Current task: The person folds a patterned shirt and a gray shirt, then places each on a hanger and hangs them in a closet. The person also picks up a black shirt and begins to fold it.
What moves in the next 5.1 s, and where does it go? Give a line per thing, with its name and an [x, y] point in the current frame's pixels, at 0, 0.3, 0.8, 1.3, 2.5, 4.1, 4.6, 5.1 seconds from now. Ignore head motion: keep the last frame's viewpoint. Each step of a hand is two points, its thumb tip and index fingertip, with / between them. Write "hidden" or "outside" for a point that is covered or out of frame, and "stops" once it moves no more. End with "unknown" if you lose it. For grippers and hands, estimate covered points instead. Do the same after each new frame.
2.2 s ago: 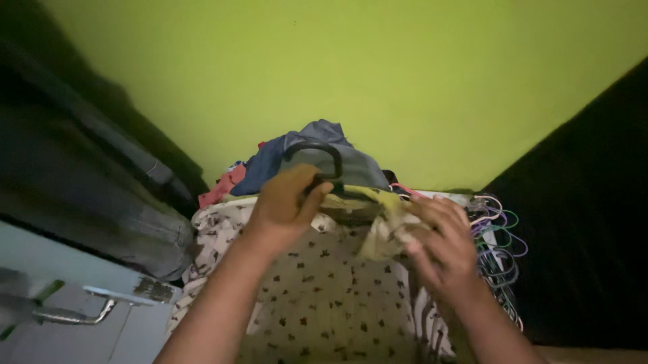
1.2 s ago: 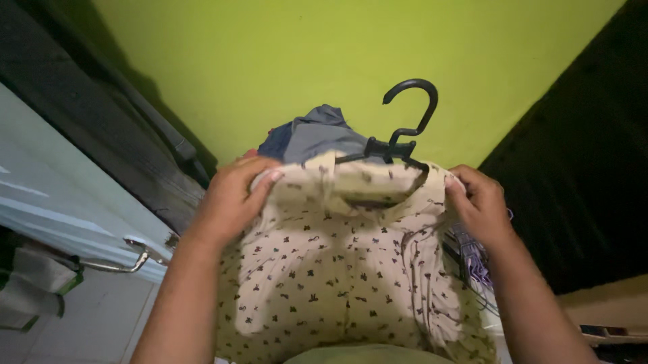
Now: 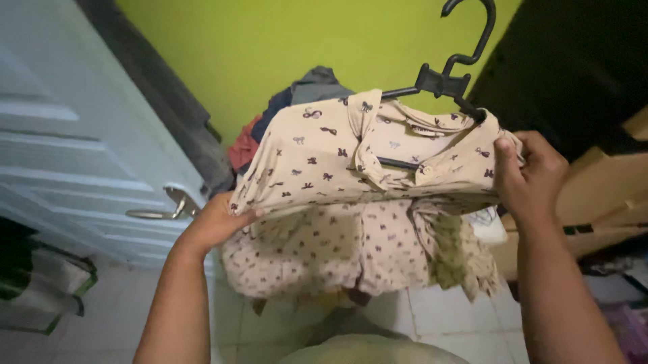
cream bow-patterned shirt: [364, 197] [365, 249] [453, 295] outside outside outside outside outside
black plastic hanger: [439, 89] [443, 169] [607, 220] outside hidden outside hidden hidden
left hand: [257, 216]/[262, 204] [250, 280]/[259, 265] [318, 245]/[323, 237] [523, 287]/[520, 276] outside outside outside outside
right hand: [501, 138]/[507, 146] [510, 217]/[516, 220] outside outside unknown

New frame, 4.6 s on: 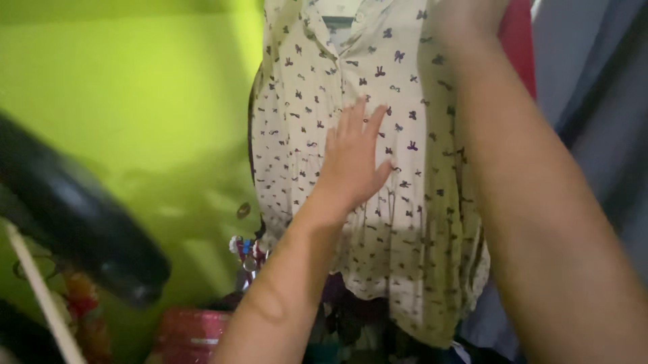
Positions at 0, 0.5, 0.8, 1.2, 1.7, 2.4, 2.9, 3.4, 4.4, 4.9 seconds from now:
cream bow-patterned shirt: [375, 162] [367, 174] [337, 152] [337, 152] hidden hidden hidden hidden hidden hidden
left hand: [390, 163]/[381, 103] [362, 196]/[355, 158] [325, 241]/[321, 227] [250, 330]/[247, 324] outside unknown

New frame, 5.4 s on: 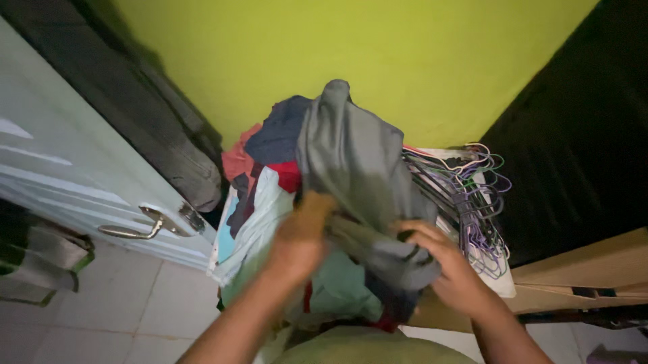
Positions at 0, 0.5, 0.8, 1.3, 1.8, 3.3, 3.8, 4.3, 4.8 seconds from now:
gray shirt: [359, 187] [344, 192] [344, 214] [350, 194] [345, 152] [372, 160] [352, 178] [352, 195] [348, 203]
left hand: [322, 231]/[333, 203] [312, 214]/[316, 211] [327, 286]/[350, 285] [287, 231]/[283, 204] [204, 176]/[209, 164] [210, 101]/[203, 74] [346, 169]/[339, 147] [334, 208]/[340, 174] [337, 192]/[314, 165]
right hand: [415, 273]/[404, 245] [398, 213]/[394, 204] [379, 156]/[373, 121] [431, 85]/[421, 80] unknown

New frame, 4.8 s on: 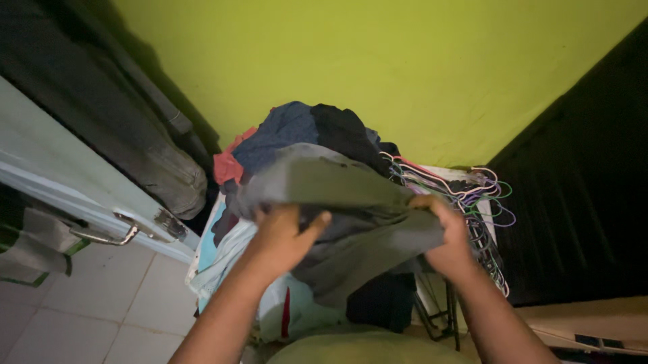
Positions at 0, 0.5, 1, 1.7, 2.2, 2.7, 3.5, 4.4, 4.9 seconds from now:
gray shirt: [344, 217] [351, 197] [351, 200] [355, 213] [354, 213] [353, 215] [349, 216] [359, 219] [364, 221]
left hand: [327, 217]/[306, 184] [379, 246]/[364, 207] [359, 242]/[360, 210] [352, 233]/[345, 192] [341, 219]/[341, 183] [330, 206]/[323, 175] [348, 225]/[340, 202] [361, 202]/[357, 183] [354, 195]/[339, 170]
right hand: [405, 230]/[411, 205] [397, 236]/[403, 214] [403, 222]/[397, 202] [412, 213]/[403, 191] [383, 229]/[383, 212] [377, 251]/[379, 214] [399, 237]/[387, 205] [410, 271]/[377, 239] [414, 245]/[389, 232]

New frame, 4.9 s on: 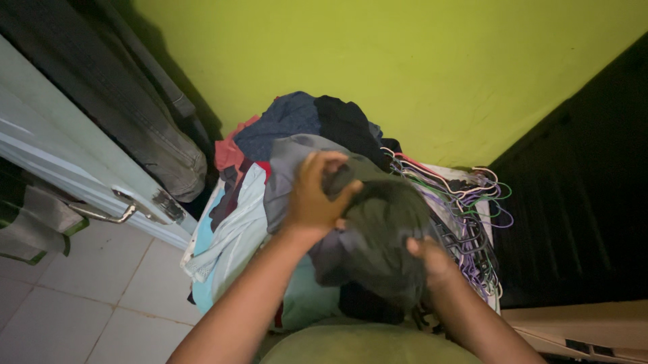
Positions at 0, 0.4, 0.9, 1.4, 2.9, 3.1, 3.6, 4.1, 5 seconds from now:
gray shirt: [364, 217] [358, 212] [351, 203] [356, 178] [384, 171] [365, 190] [380, 191] [400, 185] [401, 201]
left hand: [357, 190]/[344, 164] [357, 217]/[342, 199] [234, 127]/[226, 123] [82, 58]/[77, 67] [228, 165]/[246, 153] [286, 227]/[293, 193] [342, 274]/[349, 246] [354, 199]/[377, 165] [366, 199]/[374, 172]
right hand: [413, 245]/[388, 230] [393, 224]/[383, 207] [448, 184]/[448, 174] [518, 155]/[516, 148] [563, 183]/[572, 177] [477, 206]/[480, 203] [361, 274]/[345, 247] [416, 239]/[406, 203] [445, 207]/[433, 183]

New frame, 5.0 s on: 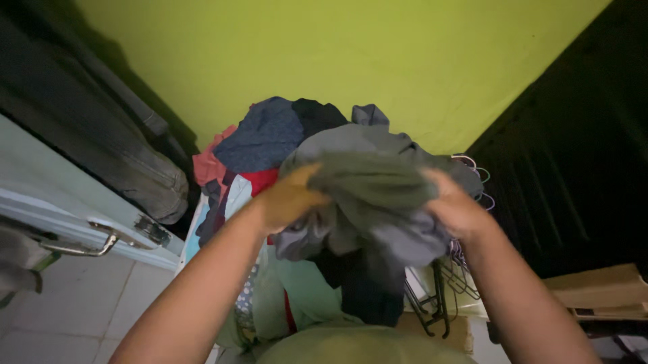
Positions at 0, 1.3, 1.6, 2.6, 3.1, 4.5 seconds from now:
gray shirt: [370, 197] [367, 206] [366, 202] [368, 195] [371, 197] [348, 212]
left hand: [334, 199]/[340, 172] [316, 214]/[340, 215] [340, 262]/[354, 232] [328, 206]/[316, 175] [354, 224]/[337, 193] [307, 254]/[307, 245]
right hand: [412, 199]/[400, 177] [389, 203]/[378, 186] [389, 184]/[379, 171] [360, 254]/[361, 210] [379, 213]/[379, 198] [367, 205]/[368, 199]

